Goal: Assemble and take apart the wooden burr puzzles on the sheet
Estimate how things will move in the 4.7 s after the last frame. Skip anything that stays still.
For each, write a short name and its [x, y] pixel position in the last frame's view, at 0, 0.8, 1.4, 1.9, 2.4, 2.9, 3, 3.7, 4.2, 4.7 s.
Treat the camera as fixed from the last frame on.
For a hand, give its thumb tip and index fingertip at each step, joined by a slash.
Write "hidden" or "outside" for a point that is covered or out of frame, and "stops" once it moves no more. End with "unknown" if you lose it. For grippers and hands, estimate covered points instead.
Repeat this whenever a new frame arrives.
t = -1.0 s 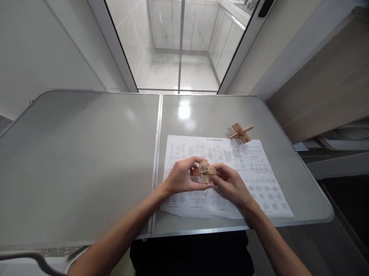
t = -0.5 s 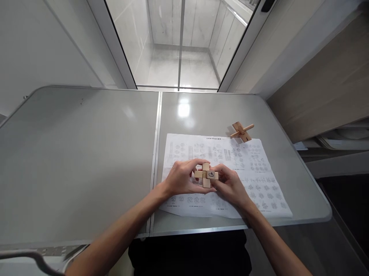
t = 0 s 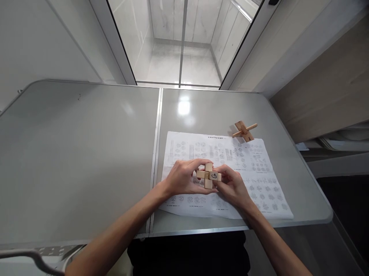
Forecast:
light wooden notched block: [208, 179] [207, 177] [208, 177] [208, 179] [208, 184] [196, 160] [189, 154] [177, 144] stops
light wooden notched block: [208, 176] [207, 174] [206, 172] [207, 173] [209, 176] [220, 166] [219, 166] [215, 167] [212, 163] [209, 160]
light wooden notched block with marked end: [214, 176] [213, 174] [210, 168] [210, 171] [206, 175] [223, 164] [223, 164] [219, 166] [215, 164] [212, 160]
left hand: [216, 193]/[212, 169] [215, 190]/[212, 168] [216, 191]/[210, 169] [217, 193]/[210, 172] [219, 195]/[210, 176] [206, 169]/[198, 152] [199, 161]/[190, 146] [185, 149]/[175, 134] [210, 168]/[205, 170] [207, 163]/[201, 169]
right hand: [211, 178]/[213, 178] [210, 179]/[212, 173] [215, 176]/[207, 168] [215, 178]/[209, 170] [213, 179]/[208, 172] [230, 162]/[222, 160] [229, 161]/[221, 160] [224, 160]/[216, 164] [219, 164]/[215, 162] [214, 168]/[211, 167]

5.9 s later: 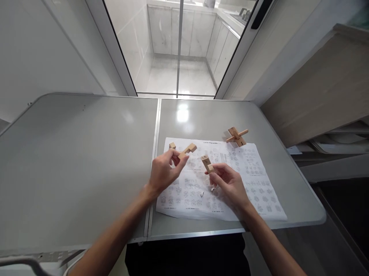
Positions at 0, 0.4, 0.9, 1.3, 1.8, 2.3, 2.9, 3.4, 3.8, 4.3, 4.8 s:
light wooden notched block: [187, 151] [162, 152] [169, 153] [169, 151] stops
light wooden notched block with marked end: [208, 165] [190, 151] [182, 150] [181, 147] stops
brown wooden slat with side notch: [237, 136] [237, 136] [237, 136] [237, 136] [237, 136] [237, 136] [235, 135] [233, 140] [207, 183] [197, 194] [198, 186]
brown wooden slat with closed slot: [236, 138] [236, 138] [236, 138] [236, 138] [236, 138] [236, 138] [234, 133] [229, 139] [209, 187] [199, 197] [199, 190]
brown wooden slat with side notch and marked end: [238, 136] [238, 136] [238, 136] [238, 136] [238, 136] [238, 136] [235, 137] [234, 142] [208, 180] [199, 194] [199, 187]
left hand: [187, 157]/[179, 162] [163, 157]/[156, 165] [174, 158]/[165, 163] [176, 159]/[165, 161] [174, 156]/[165, 158] [174, 158]/[166, 161] [174, 161]/[166, 164] [174, 167]/[168, 171] [208, 210]/[197, 167] [205, 219]/[202, 180] [203, 207]/[203, 177]
right hand: [210, 173]/[210, 170] [194, 156]/[196, 158] [184, 155]/[187, 156] [181, 153]/[183, 153] [181, 151]/[183, 150] [186, 156]/[183, 148] [237, 137]/[240, 133] [238, 138]/[239, 139] [220, 182]/[220, 180] [213, 200]/[215, 202] [211, 191]/[210, 194]

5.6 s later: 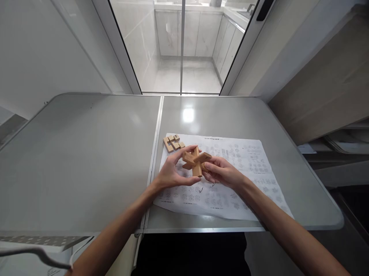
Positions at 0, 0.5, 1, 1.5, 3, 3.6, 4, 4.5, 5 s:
brown wooden slat with side notch and marked end: [198, 159] [197, 158] [199, 157] [200, 160] [195, 167] [199, 160] stops
left hand: [200, 181]/[197, 148] [199, 181]/[196, 149] [201, 186]/[198, 151] [202, 185]/[199, 151] [201, 184]/[198, 155] [202, 176]/[201, 149] [197, 164]/[200, 158] [201, 171]/[200, 153] [204, 183]/[200, 150]
right hand: [204, 164]/[204, 171] [205, 161]/[205, 169] [206, 158]/[197, 160] [205, 163]/[196, 164] [204, 167]/[202, 166] [205, 162]/[205, 161] stops

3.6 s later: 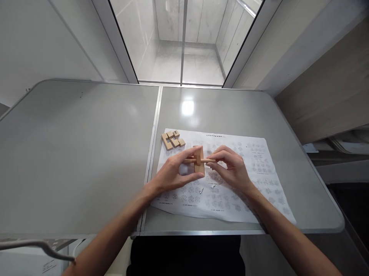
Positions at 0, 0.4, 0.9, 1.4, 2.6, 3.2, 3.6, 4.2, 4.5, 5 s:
left hand: [203, 178]/[204, 149] [198, 165]/[201, 158] [202, 173]/[202, 153] [205, 185]/[202, 149] [202, 180]/[197, 150] [204, 181]/[198, 152] [203, 182]/[199, 154] [204, 184]/[200, 146] [205, 183]/[201, 149] [203, 180]/[204, 152]
right hand: [207, 162]/[207, 161] [206, 162]/[207, 162] [207, 162]/[208, 161] [207, 162]/[208, 162] [204, 164]/[204, 163] [204, 165]/[204, 164] [205, 166]/[205, 165] [202, 169]/[203, 167] [205, 174]/[198, 164] [207, 161]/[208, 161]

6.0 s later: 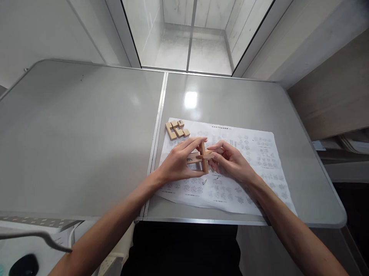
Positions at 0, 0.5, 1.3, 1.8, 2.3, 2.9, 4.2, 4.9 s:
brown wooden slat with side notch: [205, 156] [209, 155] [204, 153] [196, 140] [165, 131] [166, 136] [165, 142] [165, 142]
brown wooden slat with closed slot: [204, 158] [206, 151] [206, 146] [199, 161] [207, 147] [207, 147] [190, 167] [154, 160]
brown wooden slat with side notch and marked end: [199, 157] [201, 151] [199, 150] [200, 157] [204, 147] [204, 146] [190, 167] [207, 162]
left hand: [205, 170]/[211, 140] [213, 177]/[202, 124] [207, 169]/[203, 132] [200, 156]/[193, 117] [171, 143]/[162, 118] [171, 147]/[164, 122] [198, 191]/[196, 139] [163, 177]/[154, 139]
right hand: [213, 154]/[210, 153] [215, 152]/[215, 149] [211, 161]/[218, 156] [205, 164]/[213, 162] [213, 153]/[220, 150] [213, 152]/[219, 149] [201, 167]/[204, 163] [219, 164]/[222, 167]

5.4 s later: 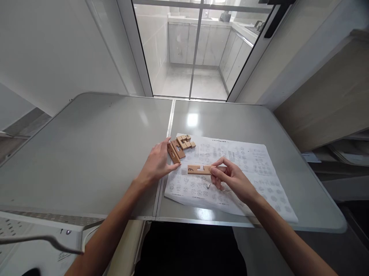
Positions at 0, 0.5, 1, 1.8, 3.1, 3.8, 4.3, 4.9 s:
brown wooden slat with side notch and marked end: [201, 169] [190, 168] [173, 167] [168, 161] stops
left hand: [179, 164]/[174, 138] [178, 164]/[173, 141] [168, 156]/[167, 156] [163, 151]/[163, 152] [163, 179]/[163, 176] stops
right hand: [211, 168]/[214, 172] [199, 167]/[202, 171] [178, 171]/[184, 174] [233, 182]/[234, 178] [236, 183]/[234, 183] stops

